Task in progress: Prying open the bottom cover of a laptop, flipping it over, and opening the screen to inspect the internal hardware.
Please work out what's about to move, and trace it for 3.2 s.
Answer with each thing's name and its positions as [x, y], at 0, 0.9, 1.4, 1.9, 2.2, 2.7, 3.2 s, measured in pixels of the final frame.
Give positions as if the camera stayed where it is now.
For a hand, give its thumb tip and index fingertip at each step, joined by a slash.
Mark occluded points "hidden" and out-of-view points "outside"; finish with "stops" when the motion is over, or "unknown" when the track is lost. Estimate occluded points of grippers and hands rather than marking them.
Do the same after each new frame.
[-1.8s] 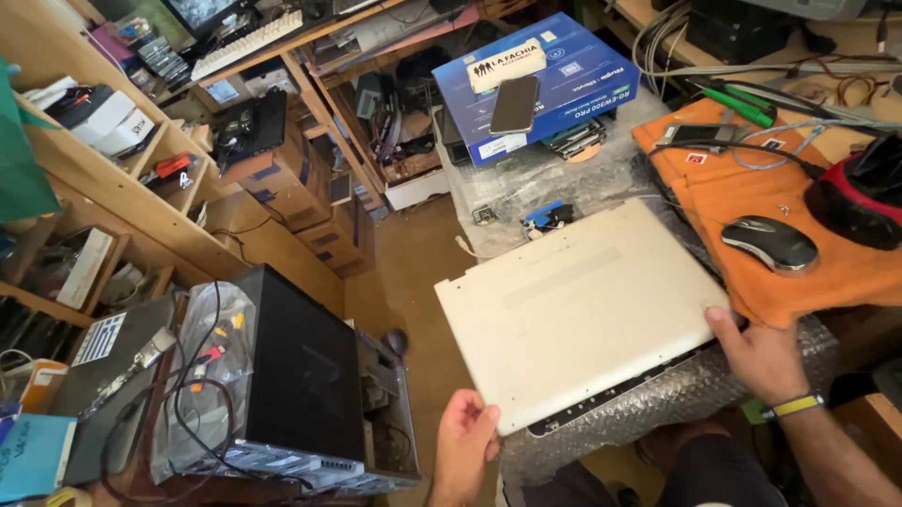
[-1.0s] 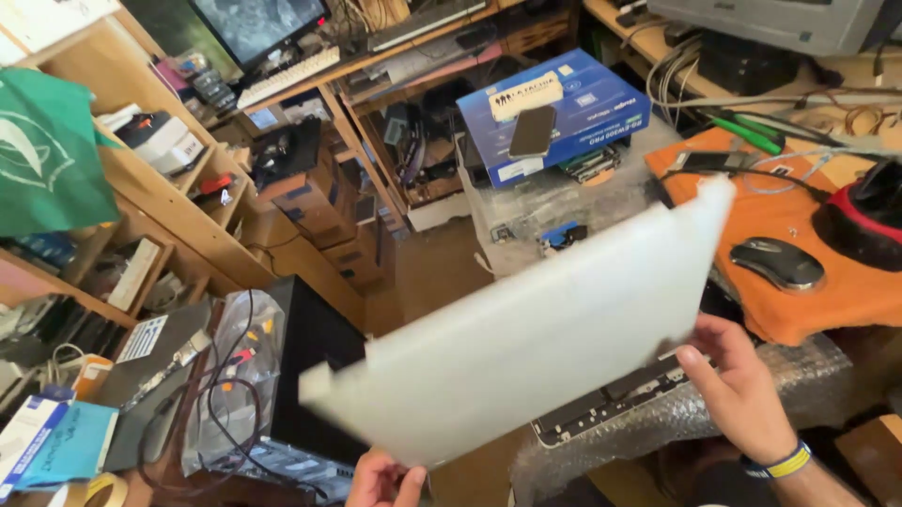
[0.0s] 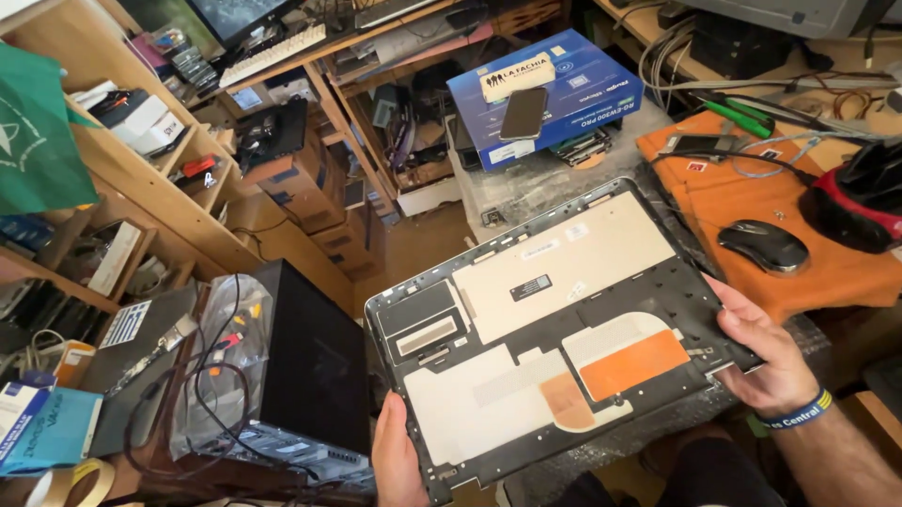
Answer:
silver laptop bottom cover: [552, 338] [646, 265] [651, 355] [591, 357] [549, 323] [597, 324] [601, 319]
left hand: [395, 398]/[419, 376] [539, 389]/[535, 348] [472, 371]/[515, 368] [467, 393]/[474, 352] [462, 392]/[475, 347] [420, 421]/[468, 375] [452, 392]/[471, 372]
right hand: [721, 318]/[696, 280] [726, 336]/[719, 281] [712, 266]/[693, 246] [777, 260]/[675, 290] [746, 357]/[691, 336] [759, 326]/[733, 309] [822, 331]/[739, 301]

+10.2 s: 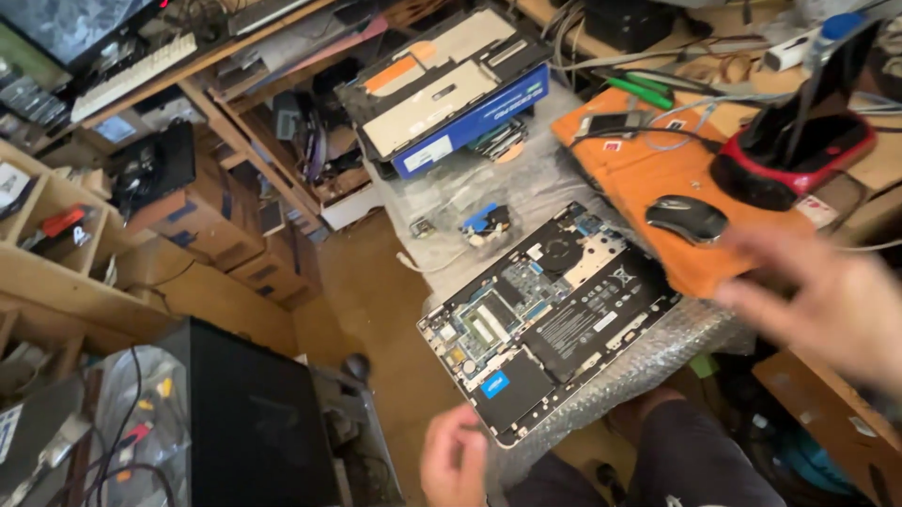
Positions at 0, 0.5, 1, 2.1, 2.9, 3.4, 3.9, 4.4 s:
silver HP laptop: [543, 321] [543, 321] [555, 317] [558, 347] [566, 348] stops
left hand: [469, 432]/[476, 415] [448, 392]/[443, 377] [439, 360]/[429, 351] [436, 392]/[419, 370] [467, 443]/[444, 423] [480, 500]/[474, 476] [466, 499]/[475, 483] [459, 498]/[476, 484]
right hand: [719, 301]/[725, 238] [668, 341]/[708, 291] [660, 319]/[710, 307] [689, 329]/[697, 324] [701, 383]/[709, 340] [702, 388]/[715, 347] [697, 389]/[714, 351] [644, 420]/[643, 377]

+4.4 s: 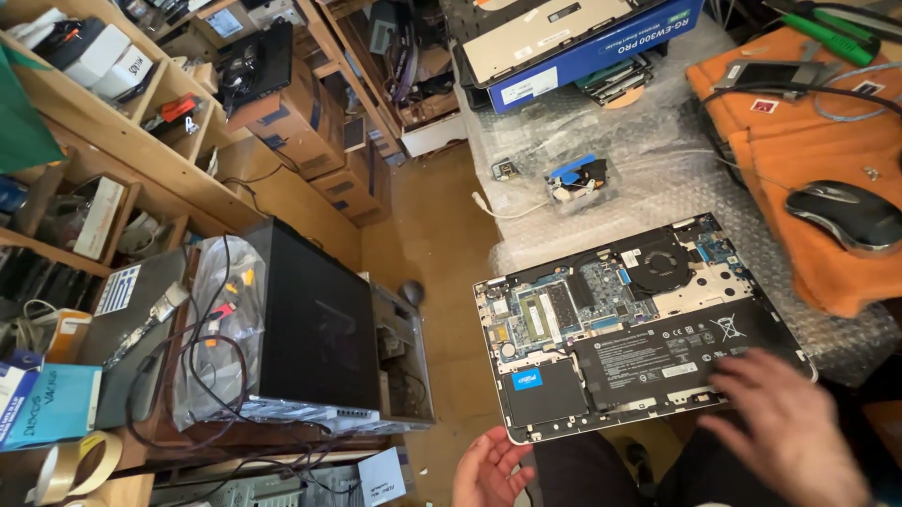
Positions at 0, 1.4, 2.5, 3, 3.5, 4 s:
silver HP laptop: [637, 327] [644, 325] [631, 313] [623, 267] [616, 263] [596, 269]
left hand: [485, 439]/[504, 431] [504, 440]/[504, 439] [516, 438]/[513, 407] [518, 438]/[515, 410] [476, 312]/[468, 288] [476, 305]/[471, 286]
right hand: [701, 422]/[716, 379] [624, 422]/[603, 414] [580, 268]/[587, 262] [532, 158]/[541, 144] [621, 216]/[627, 183] [716, 246]/[737, 220]

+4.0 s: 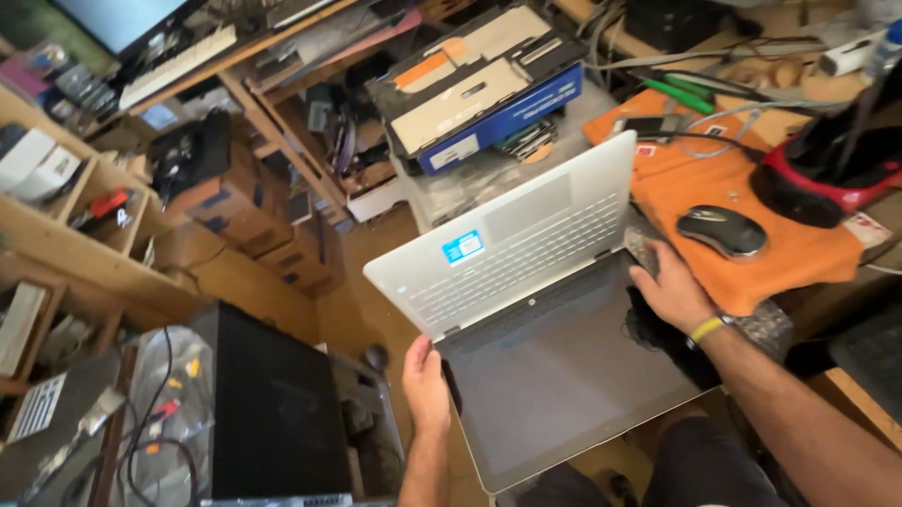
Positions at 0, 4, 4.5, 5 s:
silver HP laptop: [538, 303] [483, 319] stops
black charger cable: [145, 415] outside outside outside
left hand: [433, 355]/[426, 337] outside outside outside

